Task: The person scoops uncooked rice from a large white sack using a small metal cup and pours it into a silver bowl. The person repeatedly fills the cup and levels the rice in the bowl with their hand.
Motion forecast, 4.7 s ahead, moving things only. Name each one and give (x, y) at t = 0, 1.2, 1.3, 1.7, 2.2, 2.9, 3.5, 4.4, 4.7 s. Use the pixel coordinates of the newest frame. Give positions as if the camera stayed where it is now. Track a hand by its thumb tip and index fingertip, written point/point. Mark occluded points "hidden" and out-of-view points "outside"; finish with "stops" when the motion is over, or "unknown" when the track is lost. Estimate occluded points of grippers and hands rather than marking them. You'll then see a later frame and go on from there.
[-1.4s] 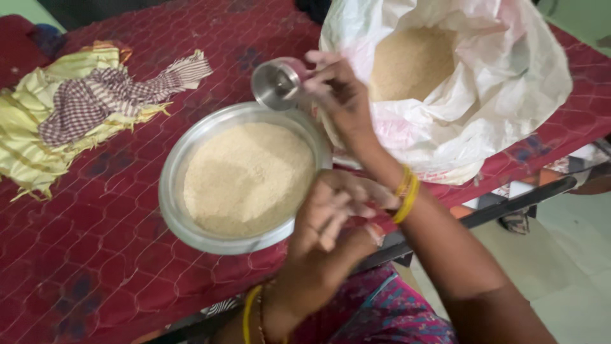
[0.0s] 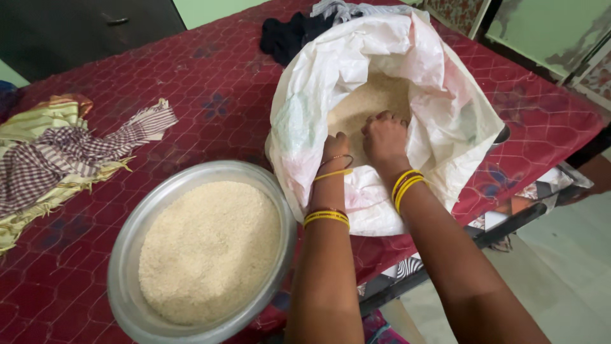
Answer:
small pink metal cup: hidden (357, 142) (357, 137) (374, 118) (357, 102) (213, 217) (207, 211) (205, 201) (175, 240)
left hand: (339, 133)/(328, 139) (345, 112)/(333, 112) (344, 108)/(336, 108) (334, 98)/(343, 111) (265, 130)/(308, 122) (128, 221)/(152, 200) (154, 235)/(163, 218) (168, 235)/(168, 219) (171, 245)/(166, 214)
right hand: (367, 131)/(371, 126) (362, 125)/(361, 134) (367, 123)/(364, 131) (397, 107)/(390, 117) (388, 75)/(373, 80) (213, 202)/(224, 209) (210, 206)/(217, 205) (210, 219)/(217, 203) (195, 261)/(196, 250)

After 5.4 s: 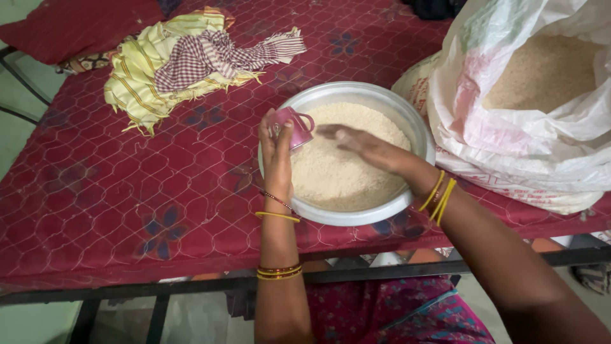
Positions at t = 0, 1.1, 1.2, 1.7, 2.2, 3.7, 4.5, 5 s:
small pink metal cup: (290, 128) (300, 131) (301, 131) (292, 128) (289, 127) (313, 137) (315, 137) (334, 159)
left hand: (286, 124)/(272, 110) (300, 127)/(282, 109) (300, 126)/(283, 109) (287, 125)/(264, 113) (285, 123)/(262, 110) (313, 130)/(289, 113) (316, 132)/(294, 112) (341, 158)/(317, 122)
right hand: (339, 136)/(322, 129) (367, 112)/(361, 115) (358, 119)/(349, 122) (333, 157)/(303, 149) (382, 142)/(370, 151) (368, 134)/(361, 131) (370, 136)/(363, 132) (371, 138)/(364, 134)

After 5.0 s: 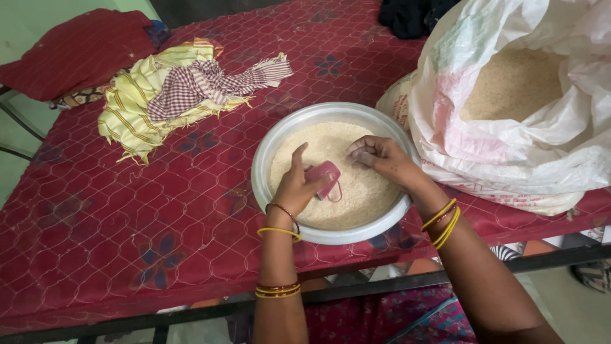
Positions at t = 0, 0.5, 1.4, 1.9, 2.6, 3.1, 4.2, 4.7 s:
small pink metal cup: (323, 179) (329, 194) (335, 161) (366, 133) (490, 91) (485, 98) hidden hidden
left hand: (330, 178)/(304, 144) (324, 175)/(299, 147) (321, 165)/(317, 150) (315, 169)/(307, 150) (318, 171)/(313, 156) (525, 131)/(529, 101) (476, 82)/(439, 90) (517, 80)/(478, 67)
right hand: (357, 156)/(350, 152) (345, 195)/(346, 181) (348, 177)/(347, 155) (379, 156)/(385, 147) (480, 101)/(490, 93) (478, 113)/(487, 98) (475, 108)/(478, 105) (499, 89)/(490, 97)

